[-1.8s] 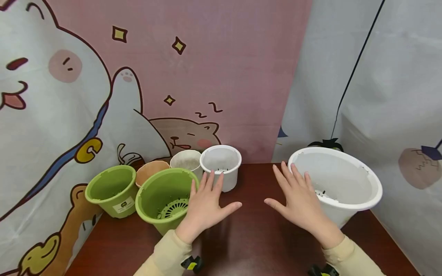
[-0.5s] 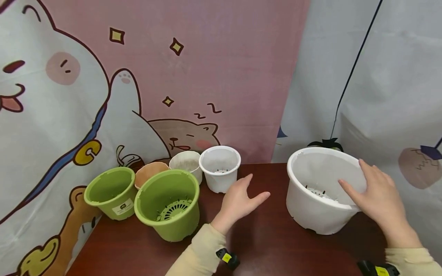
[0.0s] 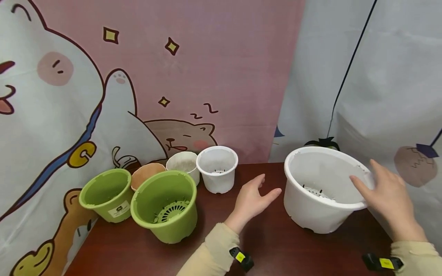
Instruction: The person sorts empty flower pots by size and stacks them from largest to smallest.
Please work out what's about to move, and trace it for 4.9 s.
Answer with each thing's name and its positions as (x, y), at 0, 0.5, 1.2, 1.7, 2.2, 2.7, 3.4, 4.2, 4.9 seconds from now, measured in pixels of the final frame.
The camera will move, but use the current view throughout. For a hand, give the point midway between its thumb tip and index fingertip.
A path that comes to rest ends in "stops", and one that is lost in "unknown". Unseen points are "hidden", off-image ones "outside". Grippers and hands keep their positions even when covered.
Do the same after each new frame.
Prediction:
large white flower pot: (326, 189) (326, 189) (328, 188) (320, 187) (295, 188) (267, 190) (249, 196) stops
left hand: (277, 183) (291, 181) (303, 181) (291, 176) (262, 176) (233, 180) (217, 186) (216, 186) (207, 185)
right hand: (370, 168) (378, 170) (374, 179) (371, 177) (342, 175) (312, 178) (292, 184) stops

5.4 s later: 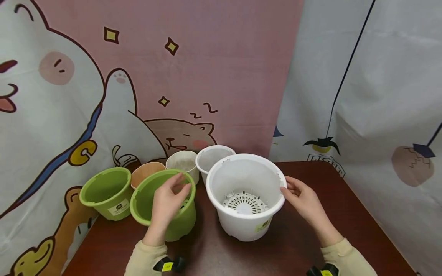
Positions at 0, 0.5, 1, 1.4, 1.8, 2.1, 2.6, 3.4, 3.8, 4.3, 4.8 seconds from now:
large green flower pot: (164, 205) (164, 205) (164, 205) (164, 205) (164, 205) (164, 205) (164, 205) (165, 205) (163, 201) (161, 186) (161, 168)
left hand: (190, 179) (174, 180) (157, 184) (143, 186) (133, 191) (131, 194) (135, 196) (139, 200) (137, 199) (132, 187) (128, 169)

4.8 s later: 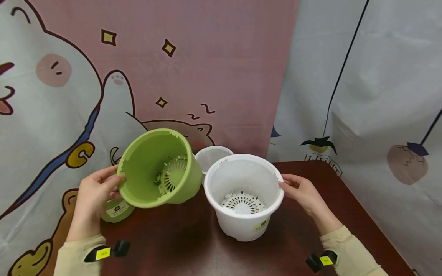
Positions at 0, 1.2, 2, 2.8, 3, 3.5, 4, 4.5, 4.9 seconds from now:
large green flower pot: (159, 169) (193, 150) (226, 159) (243, 176) (245, 177) (244, 181) stops
left hand: (126, 170) (161, 147) (196, 150) (217, 162) (218, 164) (218, 169) stops

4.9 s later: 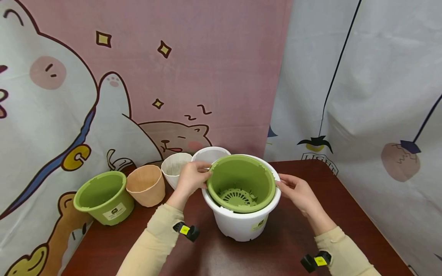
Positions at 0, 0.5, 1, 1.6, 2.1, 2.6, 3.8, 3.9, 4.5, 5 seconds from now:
left hand: (217, 171) (216, 168) (208, 165) (203, 170) (195, 172) (177, 178) (130, 192) (125, 192) (96, 197) (84, 200)

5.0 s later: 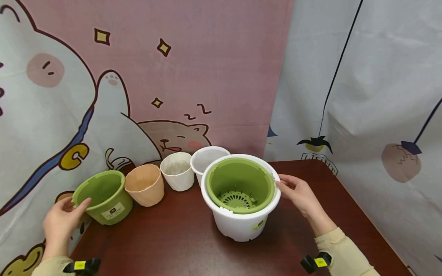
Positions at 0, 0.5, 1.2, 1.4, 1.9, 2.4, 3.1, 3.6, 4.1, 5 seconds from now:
medium green flower pot: (102, 197) (102, 197) (102, 197) (102, 197) (101, 197) (101, 197) (101, 198) (100, 198) (95, 197) (87, 194)

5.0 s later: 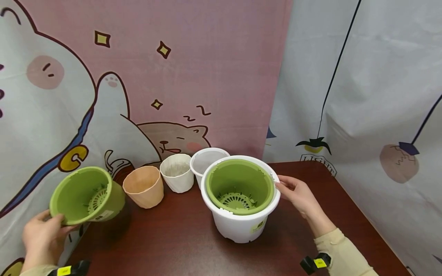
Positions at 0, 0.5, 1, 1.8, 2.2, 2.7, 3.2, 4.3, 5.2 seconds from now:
medium green flower pot: (86, 195) (80, 191) (82, 183) (103, 172) (118, 167) (135, 161) (151, 157) (190, 147) (221, 157)
left hand: (60, 214) (49, 211) (50, 201) (75, 186) (91, 178) (108, 168) (124, 162) (163, 149) (196, 154)

